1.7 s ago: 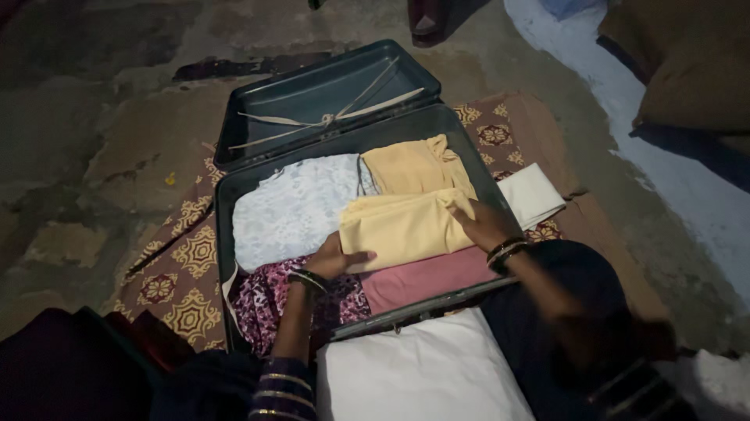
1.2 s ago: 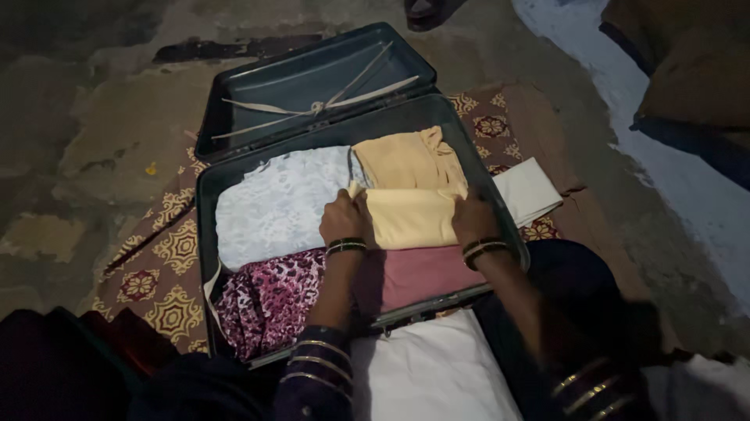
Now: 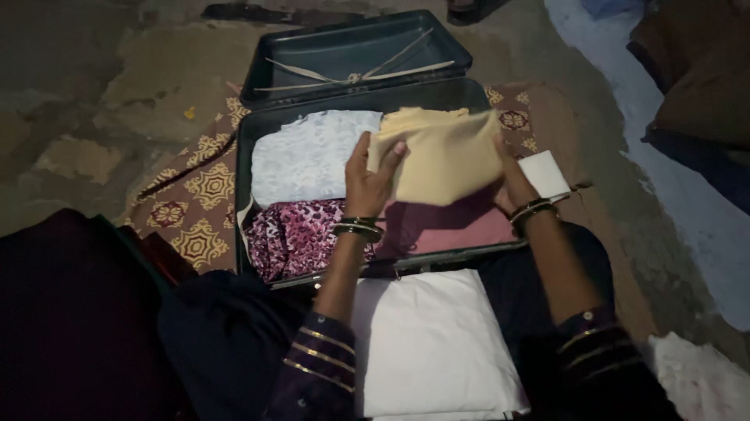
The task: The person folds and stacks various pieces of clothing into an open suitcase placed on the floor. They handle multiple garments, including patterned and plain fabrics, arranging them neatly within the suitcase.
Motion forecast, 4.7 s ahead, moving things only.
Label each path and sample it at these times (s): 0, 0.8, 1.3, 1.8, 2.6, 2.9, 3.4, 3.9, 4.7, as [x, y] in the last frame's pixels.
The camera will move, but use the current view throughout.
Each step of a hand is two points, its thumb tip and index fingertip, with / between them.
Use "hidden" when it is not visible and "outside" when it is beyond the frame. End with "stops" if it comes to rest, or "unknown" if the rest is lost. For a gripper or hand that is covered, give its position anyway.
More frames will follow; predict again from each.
pale yellow folded cloth: [443, 159] [306, 234] [306, 234] [305, 240] [327, 242] [337, 248] [352, 254] [332, 237] [332, 237]
small white folded cloth: [544, 175] [544, 175] [544, 175] [544, 175] [544, 175] [544, 175] [544, 175] [538, 175] [566, 143]
left hand: [401, 144]/[382, 132] [262, 209]/[247, 222] [269, 221]/[262, 222] [298, 213]/[287, 194] [319, 267]/[299, 206] [337, 236]/[322, 203] [342, 236]/[321, 208] [384, 219]/[378, 191] [419, 215]/[408, 185]
right hand: [502, 136]/[479, 136] [369, 215]/[367, 199] [373, 220]/[371, 194] [369, 231]/[360, 209] [358, 272]/[336, 220] [344, 252]/[341, 217] [366, 238]/[367, 203] [525, 169]/[547, 158] [562, 151]/[602, 145]

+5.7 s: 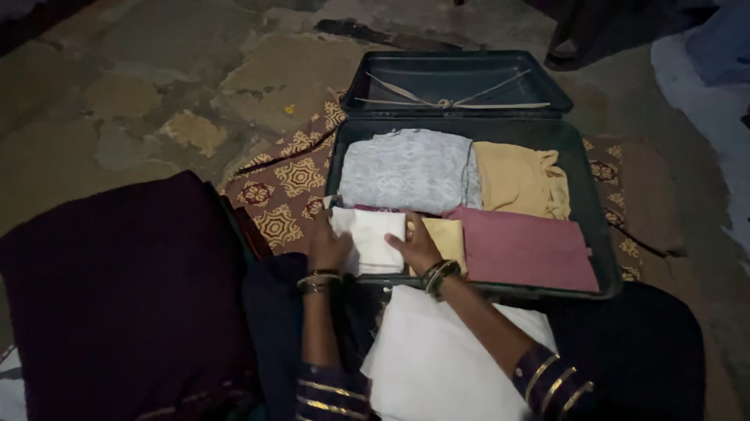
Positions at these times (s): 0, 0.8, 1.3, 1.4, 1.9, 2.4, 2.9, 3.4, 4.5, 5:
small white folded cloth: [369, 241] [376, 243] [382, 248] [384, 250] [376, 264] [397, 262] stops
large white cloth with maroon stripes: [445, 357] [445, 357] [445, 357] [445, 357] [445, 357] [445, 357] [481, 380] [521, 245] [515, 181] [443, 203]
left hand: [352, 230]/[337, 203] [373, 244]/[367, 220] [375, 255]/[367, 229] [374, 256]/[367, 228] [390, 252]/[388, 227] [469, 284]/[462, 257] [462, 264]/[465, 256] [423, 335]/[416, 322] [436, 392]/[438, 385] [336, 274]/[329, 266]
right hand: [388, 235]/[402, 209] [392, 272]/[373, 245] [390, 269]/[379, 258] [391, 271]/[379, 258] [447, 296]/[435, 279] outside/[491, 351] outside/[468, 370] [613, 282]/[610, 268] [558, 246]/[585, 222] [512, 267]/[524, 221]

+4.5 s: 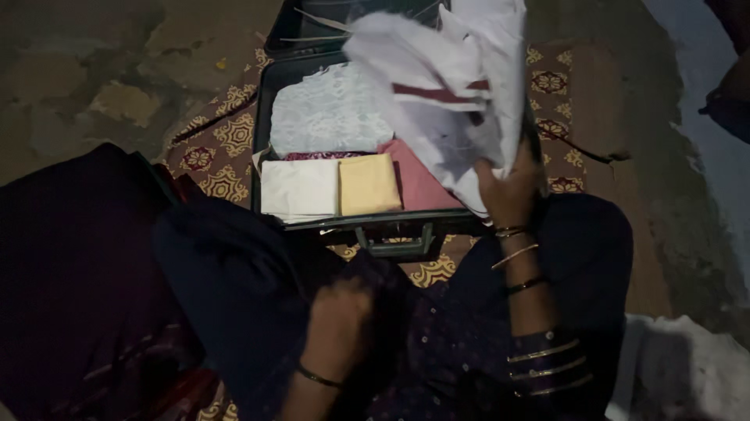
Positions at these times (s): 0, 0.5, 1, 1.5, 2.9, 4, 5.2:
large white cloth with maroon stripes: [451, 99] [377, 130] [377, 135] [385, 130] [448, 180] [444, 172] [447, 180]
left hand: [361, 309]/[362, 302] [254, 208]/[244, 200] [372, 262]/[362, 247] [302, 114]/[341, 120] [311, 163]/[299, 131] [372, 157]/[379, 136] [373, 161]/[358, 172]
right hand: [477, 161]/[505, 134] [430, 186]/[437, 137] [428, 192]/[428, 141] [426, 186]/[428, 141] [560, 164]/[607, 150] [451, 193]/[461, 165] [474, 109]/[474, 111]

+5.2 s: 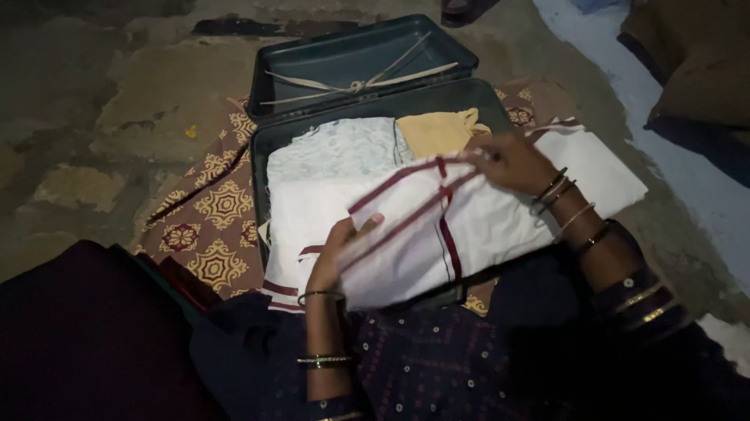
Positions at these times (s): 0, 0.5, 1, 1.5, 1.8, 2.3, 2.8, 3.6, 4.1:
large white cloth with maroon stripes: [439, 222] [437, 222] [436, 222] [436, 218] [436, 216] [441, 216] [434, 215] [435, 209] [442, 207]
left hand: [375, 222]/[358, 235] [367, 223]/[358, 212] [362, 204]/[363, 229] [351, 201]/[346, 223] [405, 204]/[389, 178] [436, 217]/[414, 191] [406, 206]/[382, 176] [391, 207]/[390, 194] [389, 199]/[383, 185]
right hand: [468, 156]/[466, 157] [458, 162]/[464, 163] [420, 192]/[431, 172] [434, 171]/[452, 168] [432, 175]/[445, 171] [447, 168]/[453, 155] [463, 198]/[467, 168] [570, 132]/[573, 118] [593, 103]/[581, 90]

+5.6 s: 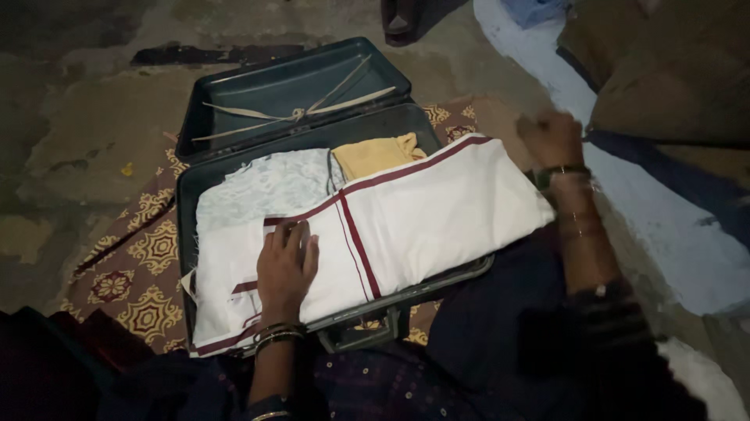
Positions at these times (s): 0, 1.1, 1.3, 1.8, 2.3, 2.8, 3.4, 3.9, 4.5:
large white cloth with maroon stripes: [369, 237] [375, 241] [377, 238] [352, 248] [354, 246] [360, 238] [278, 229] [266, 268] [281, 270]
left hand: [314, 237]/[304, 221] [316, 238]/[304, 213] [318, 244]/[305, 213] [311, 235]/[309, 207] [362, 232]/[339, 205] [374, 242]/[363, 216] [319, 262]/[312, 232] [157, 267]/[143, 251] [276, 237]/[223, 221]
right hand: [508, 125]/[523, 136] [387, 205]/[391, 179] [328, 264]/[327, 227] [456, 172]/[462, 153] [479, 198]/[499, 201] [485, 199]/[489, 182] [330, 281]/[286, 247] [327, 303]/[264, 294] [316, 280]/[315, 256]

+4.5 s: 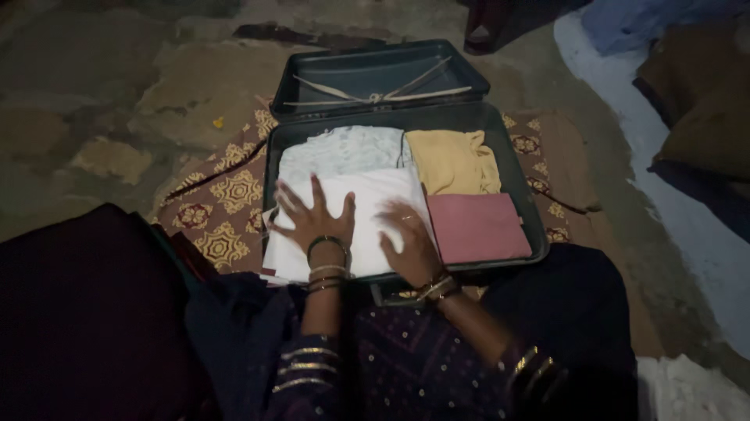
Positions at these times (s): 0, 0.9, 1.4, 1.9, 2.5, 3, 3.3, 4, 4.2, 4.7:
large white cloth with maroon stripes: [352, 225] [351, 183] [335, 131] [342, 149] [349, 156] [346, 161] [346, 162] [346, 165] [344, 159] [325, 143]
left hand: [352, 196]/[309, 176] [309, 192]/[283, 187] [289, 137]/[279, 141] [345, 134]/[333, 113] [353, 148]/[333, 127] [354, 151]/[333, 127] [352, 152]/[333, 129] [351, 157]/[336, 128] [346, 138]/[360, 90] [331, 115]/[344, 94]
right hand: [382, 238]/[385, 216] [411, 202]/[414, 163] [392, 132]/[386, 134] [380, 154]/[377, 114] [356, 164]/[354, 132] [357, 169]/[355, 134] [355, 169]/[354, 135] [385, 164]/[404, 165] [379, 178]/[407, 154] [369, 167]/[388, 147]

